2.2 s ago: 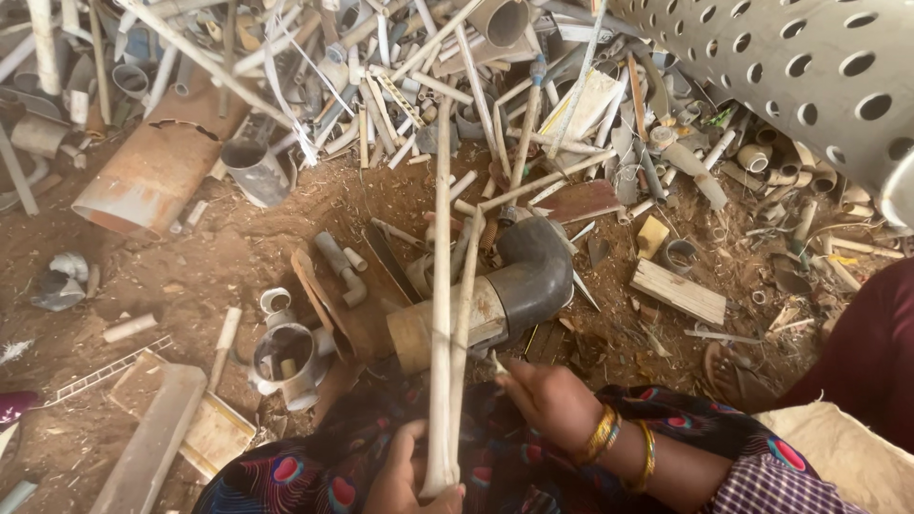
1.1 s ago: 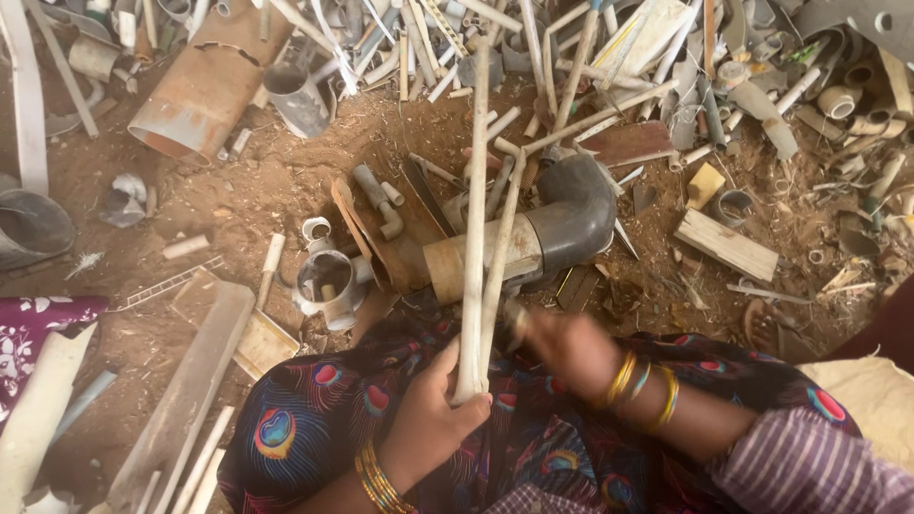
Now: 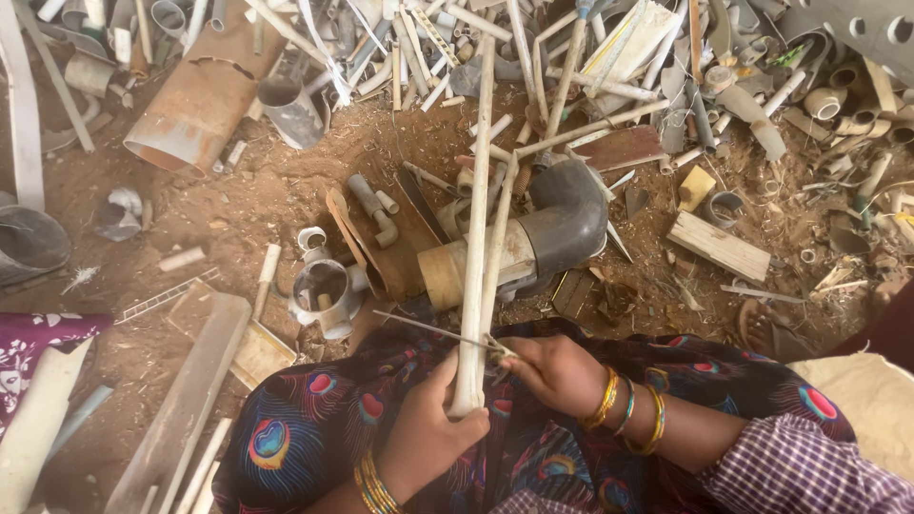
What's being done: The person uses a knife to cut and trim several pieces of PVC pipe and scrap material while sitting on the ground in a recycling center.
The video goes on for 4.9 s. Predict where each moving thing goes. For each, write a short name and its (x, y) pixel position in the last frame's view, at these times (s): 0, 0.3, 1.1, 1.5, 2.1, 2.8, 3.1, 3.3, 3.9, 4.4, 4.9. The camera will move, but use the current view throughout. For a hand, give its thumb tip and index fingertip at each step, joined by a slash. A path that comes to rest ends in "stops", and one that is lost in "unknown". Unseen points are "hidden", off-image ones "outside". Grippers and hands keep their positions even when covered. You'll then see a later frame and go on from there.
long bent cream PVC pipe: (476, 243) (483, 244) (508, 263) (483, 223) (484, 226) (481, 222) (466, 230) (463, 231) (469, 228) (471, 236) (481, 246)
knife with cloth-wrapped handle: (464, 340) (515, 319) (529, 201) (481, 207) (479, 293) (466, 285) (466, 288) (474, 268) (491, 265) (508, 242) (507, 237)
left hand: (485, 413)/(469, 343) (493, 417)/(479, 345) (501, 413)/(462, 321) (461, 325)/(454, 283) (472, 329)/(470, 291) (473, 330)/(473, 292) (467, 326)/(474, 290) (465, 324)/(474, 291) (473, 332)/(475, 295) (476, 337)/(480, 301) (480, 340)/(483, 300)
right hand: (507, 349)/(502, 337) (525, 317)/(527, 318) (504, 271)/(521, 289) (508, 254)/(506, 260) (536, 306)/(535, 289) (519, 305)/(520, 295) (511, 311)/(511, 302) (508, 308)/(507, 308) (512, 290)/(519, 287) (523, 276)/(527, 273) (520, 263)/(524, 264)

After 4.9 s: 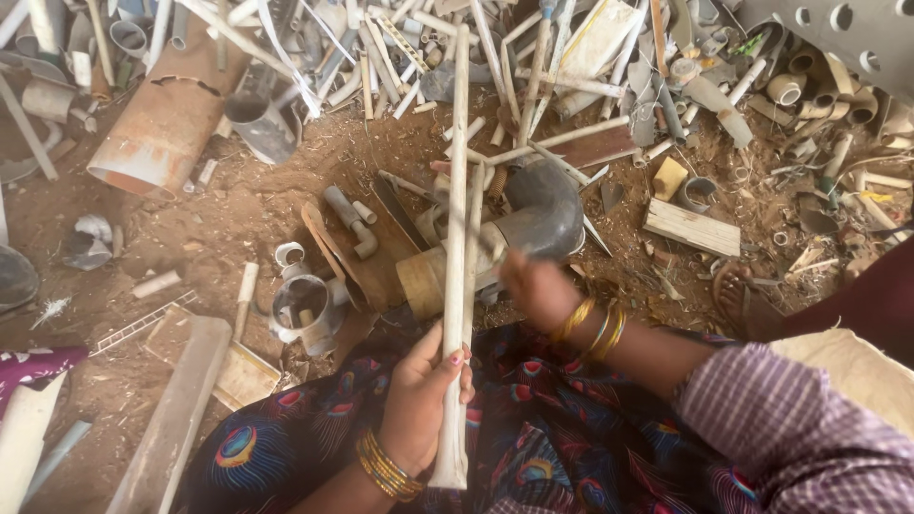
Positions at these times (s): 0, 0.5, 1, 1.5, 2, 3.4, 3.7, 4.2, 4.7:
long bent cream PVC pipe: (457, 257) (464, 245) (452, 238) (441, 227) (406, 224) (371, 262) (345, 281) (431, 239) (505, 239)
knife with cloth-wrapped handle: (486, 246) (493, 250) (487, 226) (464, 218) (462, 241) (468, 278) (469, 297) (587, 151) (546, 181)
left hand: (461, 351)/(463, 311) (473, 350)/(473, 309) (479, 347)/(481, 318) (502, 370)/(492, 339) (459, 324)/(423, 280) (184, 275)/(167, 276) (179, 271)/(202, 259) (361, 276)/(370, 266) (419, 298)/(434, 288)
right hand: (500, 271)/(505, 271) (478, 288)/(486, 299) (474, 264)/(474, 278) (462, 291)/(466, 273) (460, 320)/(466, 259) (525, 289)/(527, 242) (526, 297)/(527, 249) (584, 192)/(604, 172) (568, 243)/(584, 237)

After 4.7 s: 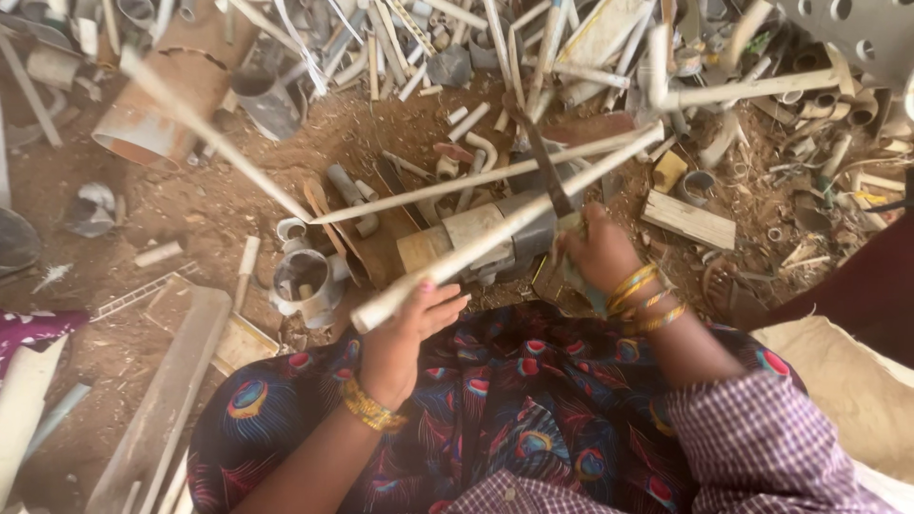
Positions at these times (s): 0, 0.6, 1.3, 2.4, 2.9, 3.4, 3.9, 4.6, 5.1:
long bent cream PVC pipe: (507, 228) (491, 221) (522, 256) (523, 271) (521, 275) (521, 276) (527, 275) (526, 270) (540, 268)
knife with cloth-wrapped handle: (548, 174) (546, 210) (509, 247) (504, 294) (476, 344) (468, 343) (510, 309) (462, 329) (470, 320)
left hand: (422, 284)/(436, 275) (361, 268)/(386, 275) (465, 338)/(458, 307) (464, 349)/(447, 349) (462, 350)/(448, 343) (460, 345)/(456, 338) (473, 346)/(463, 327) (466, 341)/(461, 333) (477, 345)/(473, 360)
right hand: (568, 236)/(583, 231) (562, 255)/(573, 234) (543, 314)/(546, 269) (541, 352)/(515, 306) (525, 381)/(503, 340) (520, 389)/(501, 347) (545, 354)/(522, 316) (528, 371)/(506, 333) (512, 383)/(497, 344)

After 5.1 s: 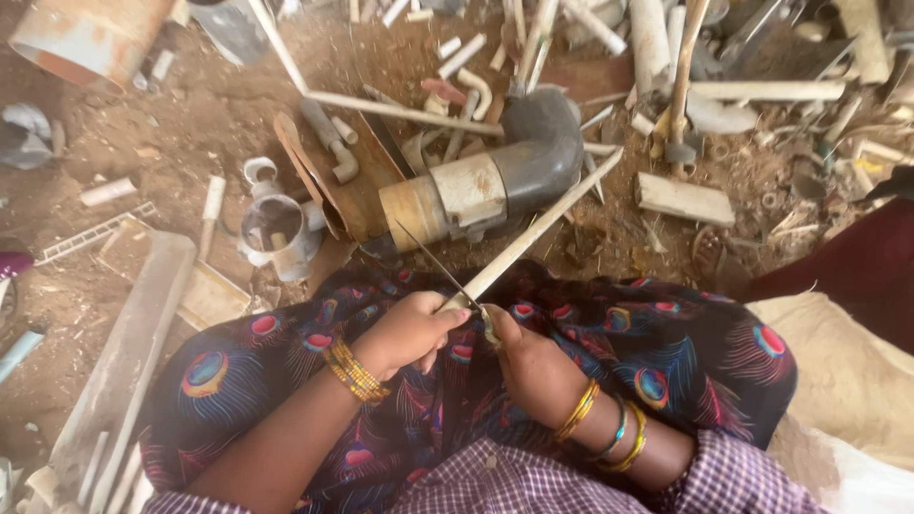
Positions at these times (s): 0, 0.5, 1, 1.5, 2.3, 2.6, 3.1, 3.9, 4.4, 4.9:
long bent cream PVC pipe: (534, 233) (537, 220) (535, 215) (531, 224) (568, 236) (551, 269) (536, 269) (541, 234) (469, 168) (462, 145)
knife with cloth-wrapped handle: (457, 286) (492, 268) (481, 273) (478, 259) (478, 249) (451, 283) (490, 276) (472, 191) (457, 83) (479, 163)
left hand: (463, 313)/(457, 327) (457, 318)/(452, 321) (441, 320)/(421, 324) (453, 335)/(433, 333) (468, 368)/(443, 365) (472, 367)/(449, 358) (464, 362)/(438, 360) (468, 334)/(439, 330) (444, 152)/(439, 146) (407, 121)/(408, 156)
right hand: (499, 353)/(485, 312) (521, 321)/(518, 271) (516, 332)/(505, 279) (515, 324)/(502, 266) (505, 321)/(505, 269) (507, 334)/(492, 294) (520, 340)/(522, 306) (487, 272)/(500, 243) (447, 167)/(465, 148) (497, 212)/(503, 213)

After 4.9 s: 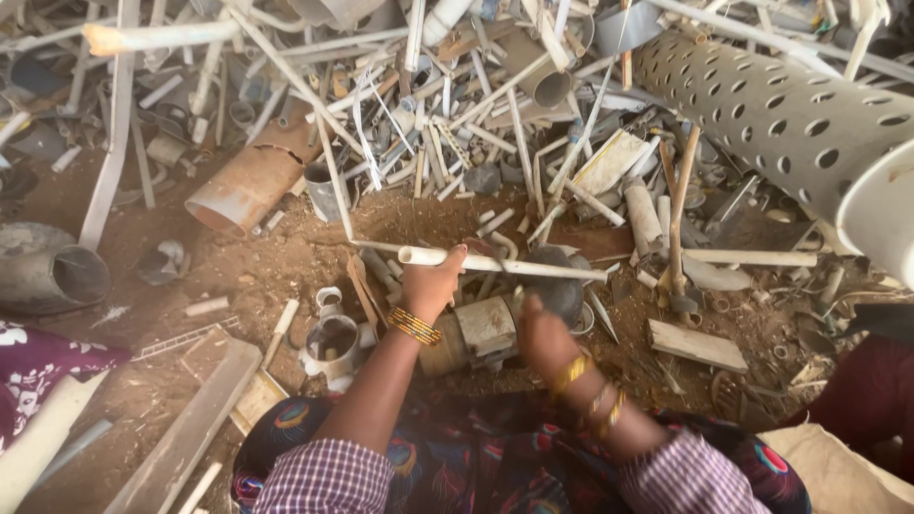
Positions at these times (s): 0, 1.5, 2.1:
left hand: (463, 247)/(460, 271) (476, 267)/(473, 279) (478, 272)/(478, 284)

